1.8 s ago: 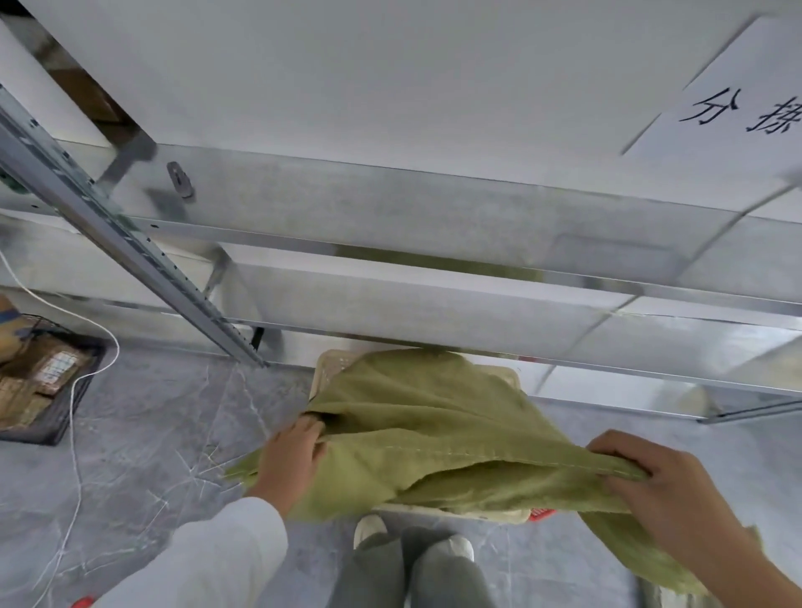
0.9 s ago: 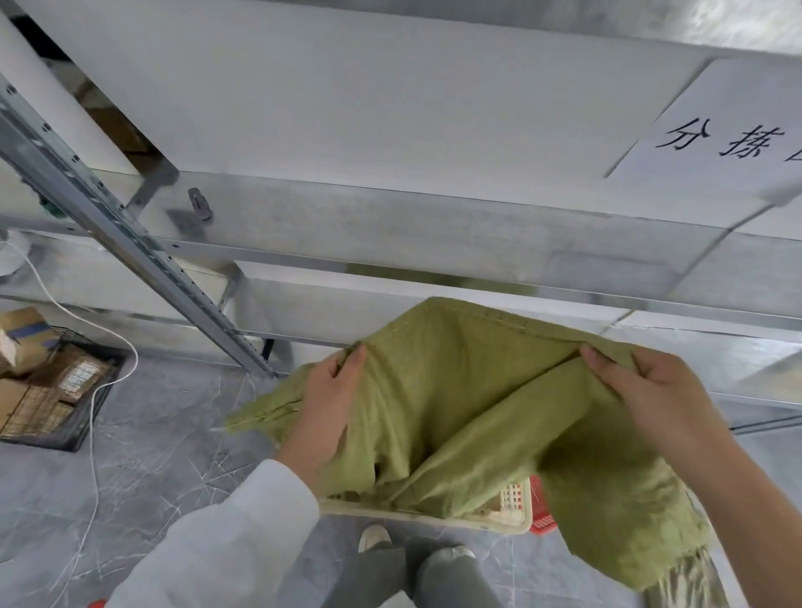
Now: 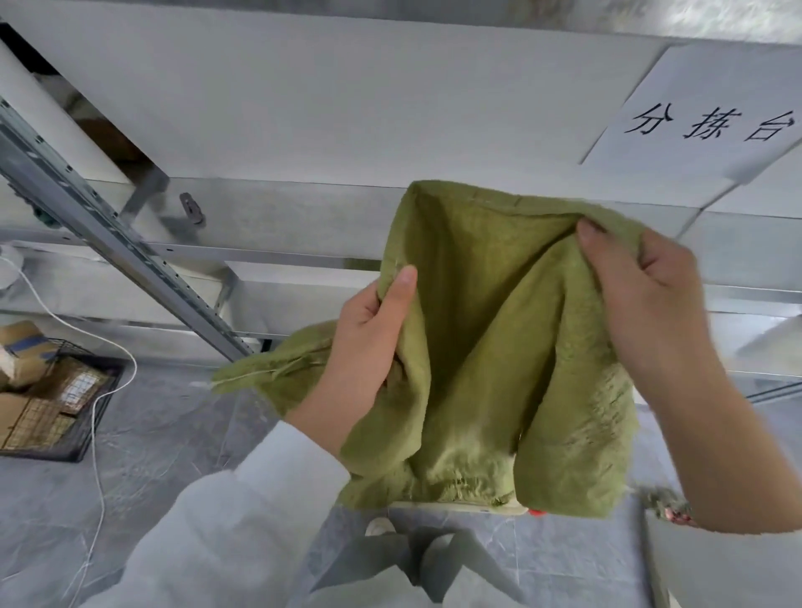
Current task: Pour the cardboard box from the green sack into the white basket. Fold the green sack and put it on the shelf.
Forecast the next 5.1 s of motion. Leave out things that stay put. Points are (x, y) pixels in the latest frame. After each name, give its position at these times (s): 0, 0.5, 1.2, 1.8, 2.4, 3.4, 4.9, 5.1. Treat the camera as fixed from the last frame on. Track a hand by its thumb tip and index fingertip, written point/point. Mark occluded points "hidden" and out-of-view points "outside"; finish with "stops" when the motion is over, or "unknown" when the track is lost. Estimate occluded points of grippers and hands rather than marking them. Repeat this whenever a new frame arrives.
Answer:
green woven sack: (476, 351) (455, 369) (433, 342) (485, 268) (500, 189) hidden hidden hidden
left hand: (411, 262)/(414, 300) (425, 233)/(432, 257) (451, 100)/(464, 146) outside unknown
right hand: (577, 220)/(577, 274) (486, 214)/(487, 253) (517, 74)/(503, 119) outside unknown

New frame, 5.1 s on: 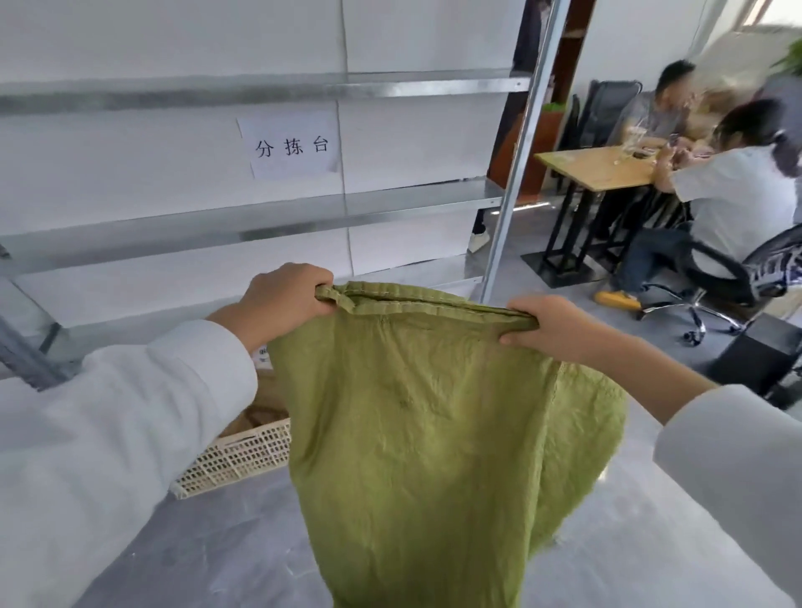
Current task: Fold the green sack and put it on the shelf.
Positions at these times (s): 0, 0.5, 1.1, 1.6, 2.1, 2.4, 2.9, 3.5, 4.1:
green woven sack: (432, 445) (483, 316) (472, 225) (478, 165) (487, 174) (466, 168) (467, 170) (462, 195) (472, 218)
left hand: (331, 302)/(312, 303) (408, 230)/(411, 223) (406, 189)/(417, 195) (450, 103)/(447, 91) (458, 88)/(441, 102) (427, 62)/(412, 75) (423, 75)/(415, 83) (416, 118)/(411, 122) (449, 199)/(443, 195)
right hand: (497, 341)/(504, 333) (539, 228)/(524, 230) (533, 193)/(517, 190) (505, 102)/(511, 99) (482, 119)/(490, 117) (492, 72)/(484, 97) (494, 75)/(499, 59) (487, 104)/(477, 114) (495, 149)/(486, 145)

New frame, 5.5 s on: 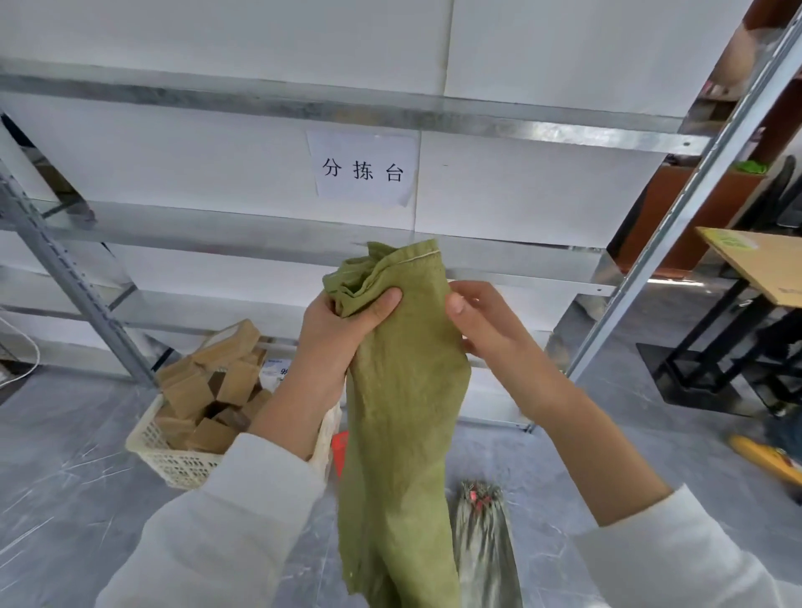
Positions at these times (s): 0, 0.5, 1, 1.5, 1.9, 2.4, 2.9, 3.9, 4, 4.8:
green woven sack: (403, 414) (387, 438) (410, 472) (419, 504) (431, 510) (408, 494) (408, 484) (409, 493) (411, 486) (416, 496)
left hand: (407, 293)/(385, 277) (385, 344)/(345, 307) (442, 432)/(426, 381) (442, 446)/(434, 429) (440, 492)/(423, 398) (408, 466)/(400, 436) (424, 446)/(411, 400) (426, 458)/(409, 408) (428, 481)/(409, 399) (411, 465)/(409, 441)
right hand: (449, 292)/(435, 296) (425, 322)/(415, 335) (432, 362)/(425, 374) (434, 390)/(460, 437) (427, 388)/(417, 420) (430, 489)/(429, 415) (439, 441)/(445, 432) (441, 470)/(449, 410) (443, 456)/(449, 406) (443, 492)/(456, 408)

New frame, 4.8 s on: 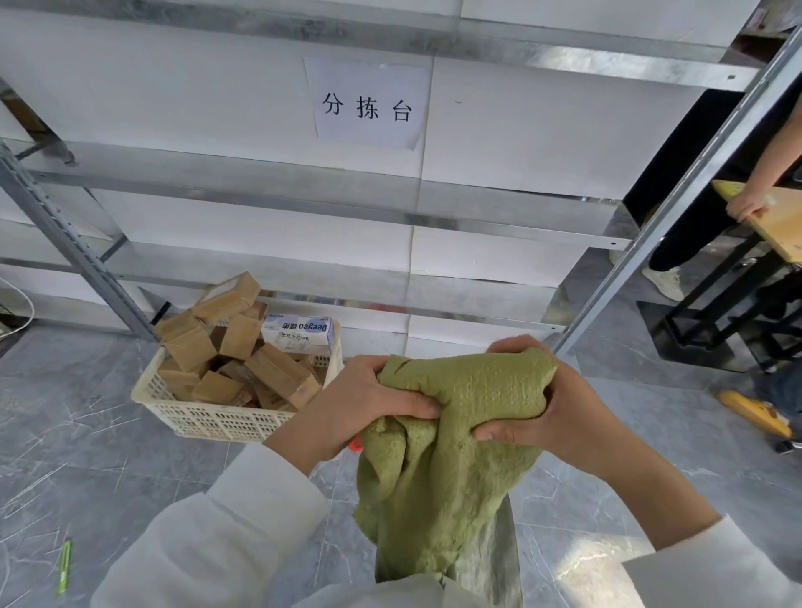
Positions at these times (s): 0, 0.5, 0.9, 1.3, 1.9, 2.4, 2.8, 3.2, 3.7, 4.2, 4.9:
green woven sack: (445, 445) (436, 453) (448, 446) (438, 444) (418, 437) (439, 432) (448, 429) (437, 439) (437, 429) (439, 419) (409, 418)
left hand: (440, 415)/(434, 391) (454, 420)/(436, 347) (453, 413)/(427, 336) (430, 404)/(417, 362) (436, 387)/(420, 375) (430, 413)/(397, 308) (432, 387)/(407, 324) (424, 390)/(425, 357) (419, 371)/(420, 344) (415, 375)/(400, 309) (394, 322)/(391, 345)
right hand: (476, 441)/(487, 357) (476, 386)/(475, 364) (483, 349)/(461, 361) (465, 403)/(478, 353) (459, 424)/(475, 355) (482, 357)/(474, 357) (468, 381)/(464, 356) (476, 437)/(510, 308) (488, 396)/(495, 345) (497, 348)/(480, 352) (465, 397)/(488, 330)

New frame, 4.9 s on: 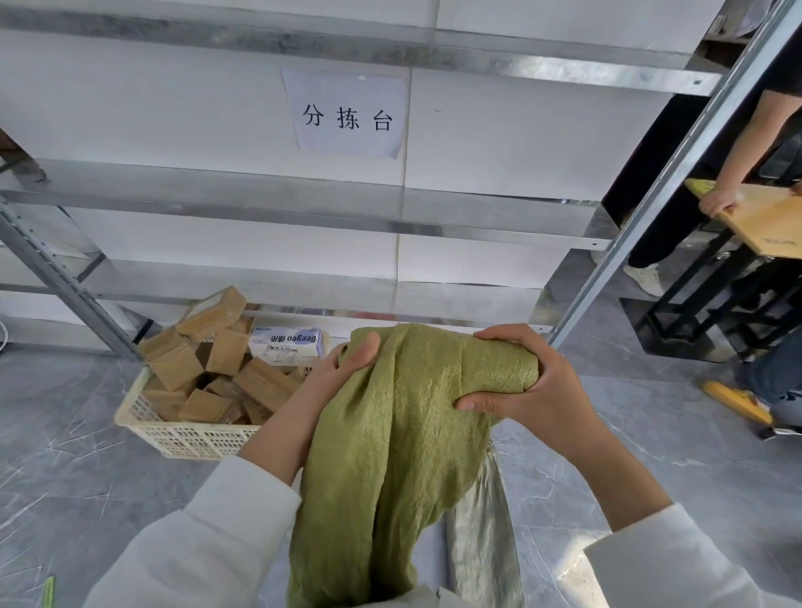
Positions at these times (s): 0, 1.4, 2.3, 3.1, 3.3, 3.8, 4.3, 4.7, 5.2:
green woven sack: (403, 432) (410, 419) (438, 360) (459, 331) (472, 338) (456, 310) (469, 292) (521, 288) (578, 277)
left hand: (385, 337)/(382, 358) (428, 369)/(378, 313) (434, 310)/(382, 235) (418, 247)/(391, 220) (463, 290)/(414, 205) (435, 280)/(409, 201) (427, 244)/(428, 235) (512, 236)/(470, 226) (557, 302)/(579, 232)
right hand: (459, 409)/(478, 340) (451, 376)/(472, 327) (469, 303)/(480, 265) (480, 287)/(503, 257) (539, 290)/(544, 291) (483, 281)/(495, 261) (484, 278)/(552, 199) (563, 288)/(601, 222) (607, 256)/(622, 257)

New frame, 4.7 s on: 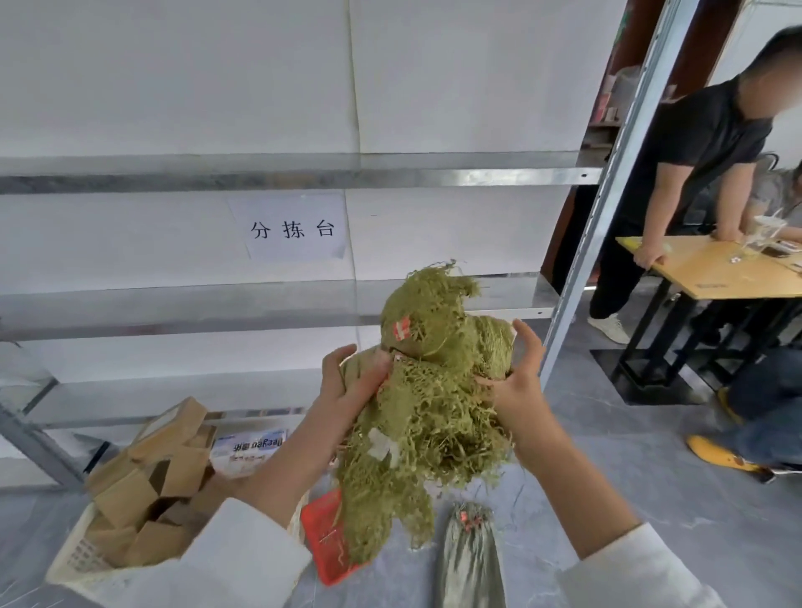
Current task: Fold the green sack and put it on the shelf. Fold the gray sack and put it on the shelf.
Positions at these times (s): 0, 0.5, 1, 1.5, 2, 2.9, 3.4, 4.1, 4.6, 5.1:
green woven sack: (426, 401) (496, 370) (431, 280) (404, 276) (403, 276) (422, 293) (422, 293) hidden hidden hidden
gray woven sack: (471, 560) (471, 560) (471, 560) (471, 560) (471, 560) (471, 560) (471, 560) (471, 560) (471, 560) outside
left hand: (397, 360)/(376, 341) (479, 398)/(483, 331) (419, 296)/(419, 253) (395, 304)/(396, 278) (391, 296)/(393, 282) (537, 258)/(534, 213) (537, 419)/(527, 364) (509, 560)/(497, 524) outside outside
right hand: (473, 390)/(496, 323) (521, 345)/(542, 339) (446, 283)/(458, 271) (430, 284)/(426, 265) (434, 294)/(439, 263) (566, 264)/(563, 216) (576, 436)/(567, 378) (559, 548)/(546, 517) outside outside

